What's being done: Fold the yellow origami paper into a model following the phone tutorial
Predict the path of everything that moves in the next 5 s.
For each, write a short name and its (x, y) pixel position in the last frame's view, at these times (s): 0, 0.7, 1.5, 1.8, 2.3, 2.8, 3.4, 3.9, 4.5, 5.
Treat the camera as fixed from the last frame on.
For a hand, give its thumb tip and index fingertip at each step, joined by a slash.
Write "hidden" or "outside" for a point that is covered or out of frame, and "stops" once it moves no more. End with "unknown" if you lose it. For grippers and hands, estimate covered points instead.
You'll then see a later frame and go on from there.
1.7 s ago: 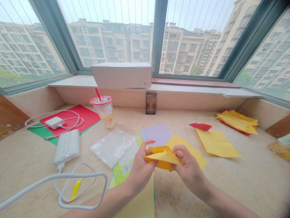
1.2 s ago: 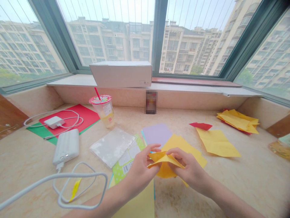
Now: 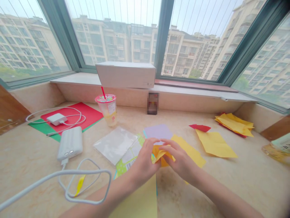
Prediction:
partly folded yellow origami paper: (163, 156) (164, 161) (168, 163) (169, 162) (164, 163) (164, 159) (164, 159) (170, 159) (171, 163) (174, 164)
left hand: (159, 158)/(161, 143) (162, 151)/(159, 139) (161, 154)/(161, 141) (162, 156)/(164, 143) (163, 167)/(160, 138) (161, 158)/(162, 138) (164, 158)/(161, 138) (165, 167)/(168, 147) (162, 159)/(168, 159) (172, 164)/(172, 160)
right hand: (167, 156)/(158, 151) (172, 162)/(164, 162) (171, 162)/(169, 158) (172, 158)/(166, 154) (170, 159)/(162, 154) (167, 158)/(165, 150) (170, 156)/(166, 149) (172, 156)/(170, 153) (171, 157)/(169, 156) (178, 159)/(171, 160)

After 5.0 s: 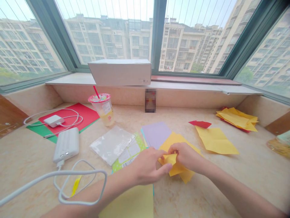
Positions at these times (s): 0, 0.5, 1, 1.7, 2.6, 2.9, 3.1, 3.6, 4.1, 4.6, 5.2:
partly folded yellow origami paper: (172, 163) (170, 157) (170, 158) (169, 160) (174, 163) (173, 165) (171, 165) (173, 166) (172, 165) (169, 164) (173, 169)
left hand: (169, 164)/(169, 159) (162, 157)/(162, 161) (164, 155)/(164, 160) (158, 152)/(162, 155) (163, 165)/(164, 163) (166, 166)/(165, 166) (165, 166)/(166, 166) (162, 173)/(171, 174) (163, 170)/(167, 171) (166, 175)/(169, 175) (168, 163)/(165, 166)
right hand: (176, 157)/(169, 159) (174, 154)/(174, 154) (172, 153)/(171, 155) (174, 157)/(169, 156) (180, 157)/(177, 153) (179, 177)/(179, 164) (175, 180)/(168, 167) (182, 168)/(176, 166) (177, 161)/(172, 154) (179, 176)/(170, 170) (178, 175)/(171, 172)

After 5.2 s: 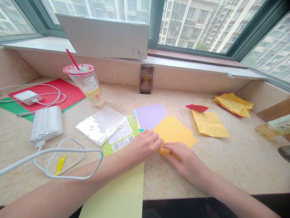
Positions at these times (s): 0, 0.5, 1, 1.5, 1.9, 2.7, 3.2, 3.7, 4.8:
partly folded yellow origami paper: (164, 150) (159, 143) (158, 142) (158, 141) (159, 142) (160, 145) (160, 146) (162, 148) (162, 151)
left hand: (159, 144)/(156, 147) (159, 160)/(163, 156) (161, 166)/(167, 157) (159, 167)/(167, 160) (161, 168)/(164, 159) (160, 164)/(163, 159) (162, 161)/(165, 163) (161, 165)/(166, 160) (164, 170)/(167, 156)
right hand: (168, 155)/(161, 152) (166, 142)/(160, 143) (163, 141)/(157, 138) (161, 141)/(159, 144) (167, 149)/(159, 148) (174, 152)/(163, 147) (173, 151)/(163, 149) (172, 152)/(161, 149) (170, 153)/(159, 148)

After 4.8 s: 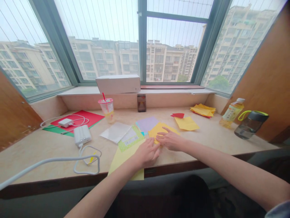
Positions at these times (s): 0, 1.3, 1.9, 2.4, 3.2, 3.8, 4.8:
partly folded yellow origami paper: (157, 141) (150, 123) (151, 122) (151, 122) (152, 125) (152, 127) (153, 128)
left hand: (159, 150)/(161, 144) (145, 121)/(148, 122) (147, 125)/(148, 121) (150, 125)/(150, 120) (150, 127)/(151, 125) stops
right hand: (163, 143)/(156, 142) (154, 121)/(150, 121) (156, 124)/(153, 120) (156, 126)/(152, 121) (154, 132)/(154, 130) (155, 133)/(154, 133) (155, 132)/(154, 133)

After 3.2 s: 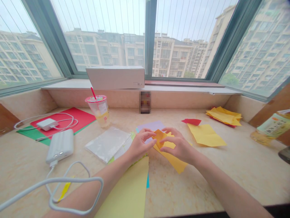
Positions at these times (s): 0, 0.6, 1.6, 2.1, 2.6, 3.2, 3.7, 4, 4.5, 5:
partly folded yellow origami paper: (159, 138) (159, 140) (160, 143) (159, 147) (158, 153) (161, 151) (161, 153) (160, 152) (163, 153) (162, 150)
left hand: (157, 141)/(158, 137) (158, 141)/(158, 139) (157, 141)/(156, 138) (158, 145)/(156, 145) (154, 148)/(159, 148) (152, 150)/(157, 151) (153, 150)/(156, 151) (154, 145)/(156, 146) (155, 146)/(154, 150) (155, 143)/(158, 139)
right hand: (162, 148)/(161, 146) (163, 150)/(161, 150) (163, 149)/(162, 151) (166, 141)/(165, 143) (161, 141)/(158, 143) (165, 146)/(156, 144) (163, 148)/(158, 150) (162, 145)/(160, 146) (167, 146)/(165, 147) (166, 147)/(163, 147)

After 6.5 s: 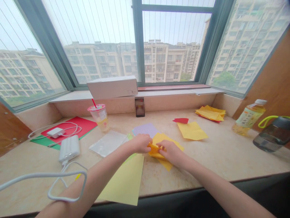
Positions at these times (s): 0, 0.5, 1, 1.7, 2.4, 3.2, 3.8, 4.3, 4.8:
partly folded yellow origami paper: (155, 150) (153, 135) (156, 144) (155, 143) (155, 145) (155, 145) (154, 145) (154, 144) (155, 153)
left hand: (148, 148)/(151, 148) (150, 138)/(152, 132) (151, 140)/(151, 140) (150, 139)/(153, 138) (152, 140)/(155, 140) (150, 140)/(155, 142) (147, 149)/(154, 142) (148, 146)/(154, 143) unknown
right hand: (162, 150)/(155, 148) (158, 132)/(155, 133) (160, 138)/(158, 141) (161, 139)/(151, 138) (158, 141)/(152, 143) (157, 143)/(154, 142) (159, 144)/(153, 141) (160, 143)/(154, 143) (161, 148)/(152, 153)

